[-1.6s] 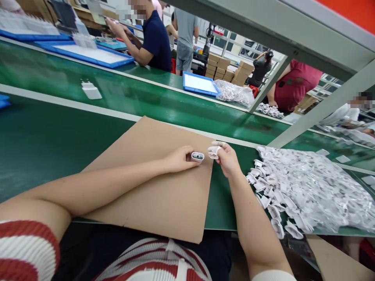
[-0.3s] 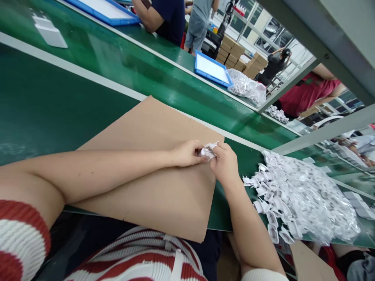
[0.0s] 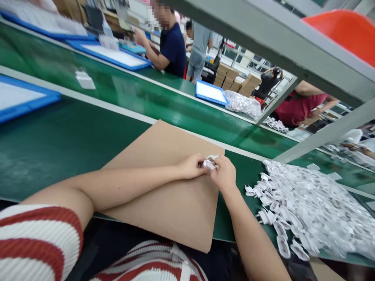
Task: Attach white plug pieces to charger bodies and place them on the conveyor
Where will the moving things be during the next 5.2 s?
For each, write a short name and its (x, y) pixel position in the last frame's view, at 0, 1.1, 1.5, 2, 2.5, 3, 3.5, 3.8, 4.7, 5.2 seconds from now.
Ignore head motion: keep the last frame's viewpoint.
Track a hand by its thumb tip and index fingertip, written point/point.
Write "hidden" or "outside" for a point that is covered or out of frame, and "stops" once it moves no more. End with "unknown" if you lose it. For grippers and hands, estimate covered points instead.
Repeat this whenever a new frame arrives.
white charger body: (207, 164) (134, 83) stops
white two-pin plug piece: (211, 162) (133, 75) stops
left hand: (212, 172)/(205, 168) (211, 145)/(211, 139) (213, 162)/(217, 161) (214, 169)/(218, 163) (213, 171)/(216, 165) (211, 170)/(215, 164) (213, 172)/(217, 161) (211, 167)/(216, 163) (211, 170)/(212, 165) (205, 170)/(211, 165)
right hand: (215, 167)/(209, 163) (208, 162)/(209, 150) (207, 167)/(202, 165) (201, 172)/(202, 172) (205, 168)/(201, 172) (207, 168)/(206, 175) (214, 164)/(208, 171) (212, 165)/(208, 172) (202, 170)/(201, 171) (197, 174)/(196, 168)

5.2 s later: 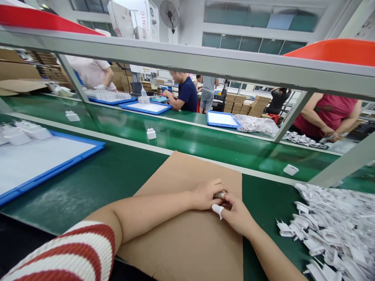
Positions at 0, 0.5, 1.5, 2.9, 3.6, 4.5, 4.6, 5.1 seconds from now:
white charger body: (291, 169) (291, 169) (291, 169) (291, 169) (291, 169) (291, 169) (291, 169) (241, 163)
white two-pin plug piece: hidden hidden hidden hidden (238, 196) (255, 217) (256, 222) (278, 223)
left hand: (221, 201)/(227, 195) (221, 200)/(222, 196) (221, 202)/(218, 200) (222, 200)/(226, 195) (215, 186)/(220, 183) (220, 178)/(217, 175) (220, 174)/(217, 168) (221, 161)/(222, 155)
right hand: (211, 207)/(210, 200) (212, 208)/(210, 200) (213, 214)/(211, 205) (270, 233)/(266, 209) (226, 193)/(232, 187) (226, 205)/(223, 204) (227, 208)/(224, 207) (227, 204)/(224, 197)

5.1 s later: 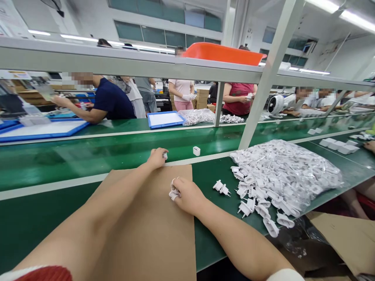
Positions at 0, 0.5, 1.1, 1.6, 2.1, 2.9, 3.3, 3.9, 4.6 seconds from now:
white charger body: (165, 156) (152, 187) (120, 204) (114, 206) (120, 204) (165, 160) (83, 170) stops
white two-pin plug piece: (173, 194) (160, 184) (116, 200) (116, 202) (120, 200) (165, 156) (79, 165) stops
white charger body: (196, 151) (196, 151) (196, 151) (196, 151) (196, 151) (196, 151) (177, 161) (149, 175) (162, 190)
white two-pin plug piece: (219, 186) (219, 186) (219, 186) (219, 186) (219, 186) (212, 183) (201, 170) (184, 173) (174, 183)
left hand: (169, 159)/(169, 153) (173, 184)/(171, 174) (171, 197)/(169, 192) (171, 197)/(166, 195) (170, 197)/(166, 196) (176, 160)/(174, 153) (163, 156)/(154, 143) (162, 175)/(156, 172) (173, 193)/(169, 191)
right hand: (175, 196)/(171, 191) (181, 176)/(183, 171) (168, 186)/(168, 186) (173, 190)/(169, 193) (174, 190)/(168, 192) (212, 185)/(210, 180) (201, 172)/(199, 165) (178, 177)/(179, 169) (170, 186)/(169, 184)

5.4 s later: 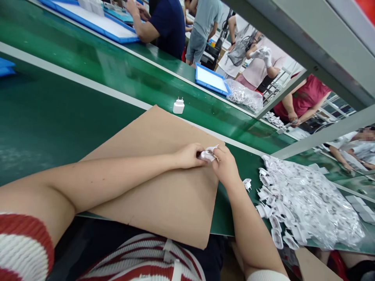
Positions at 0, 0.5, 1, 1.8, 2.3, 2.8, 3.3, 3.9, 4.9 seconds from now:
white charger body: (204, 156) (204, 156) (212, 160) (197, 115) (75, 35) stops
white two-pin plug piece: (209, 154) (208, 154) (216, 157) (199, 110) (68, 17) stops
left hand: (210, 164)/(203, 160) (209, 163)/(204, 159) (211, 164)/(205, 160) (198, 120)/(194, 114) (209, 154)/(218, 148) (214, 158)/(219, 155) (211, 158)/(217, 154) (206, 160)/(214, 157) (204, 161)/(212, 157)
right hand: (214, 157)/(207, 156) (214, 157)/(206, 155) (214, 159)/(207, 155) (207, 154)/(206, 159) (214, 154)/(205, 150) (213, 153)/(208, 152) (215, 153)/(210, 154) (207, 157)/(198, 160) (203, 162)/(195, 162)

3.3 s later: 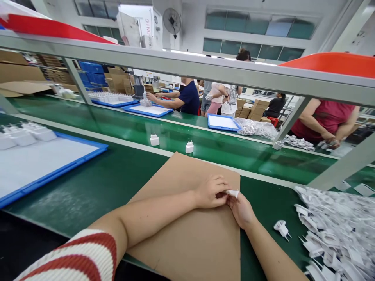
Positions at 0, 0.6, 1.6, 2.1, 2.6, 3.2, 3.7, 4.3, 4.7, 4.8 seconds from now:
left hand: (226, 196)/(232, 191) (223, 199)/(231, 194) (221, 200)/(229, 195) (221, 199)/(230, 196) (221, 200)/(229, 196) (220, 200)/(229, 196) (220, 200)/(229, 196) (220, 204)/(229, 197) (221, 200)/(230, 197) (221, 200)/(231, 195)
right hand: (228, 190)/(224, 191) (221, 195)/(214, 199) (219, 201)/(211, 202) (218, 202)/(211, 203) (218, 204)/(213, 204) (218, 204)/(213, 204) (218, 206)/(213, 203) (216, 201)/(212, 204) (222, 210)/(211, 200) (223, 209)/(212, 197)

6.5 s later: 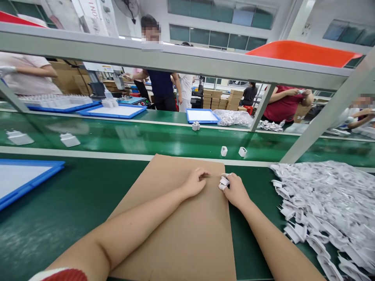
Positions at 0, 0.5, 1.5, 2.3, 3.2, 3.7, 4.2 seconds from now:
white charger body: (224, 151) (224, 151) (212, 173) (208, 188) (203, 188) stops
white two-pin plug piece: (224, 183) (222, 186) (227, 177) (222, 184) (210, 185) stops
left hand: (203, 180)/(210, 176) (204, 169)/(207, 162) (214, 176)/(208, 171) (213, 194)/(210, 189) (214, 193)/(208, 190) stops
right hand: (224, 185)/(221, 175) (218, 189)/(213, 178) (222, 174)/(223, 173) (222, 184)/(220, 178) (215, 186)/(207, 183) (216, 186)/(208, 186) (216, 187)/(210, 187)

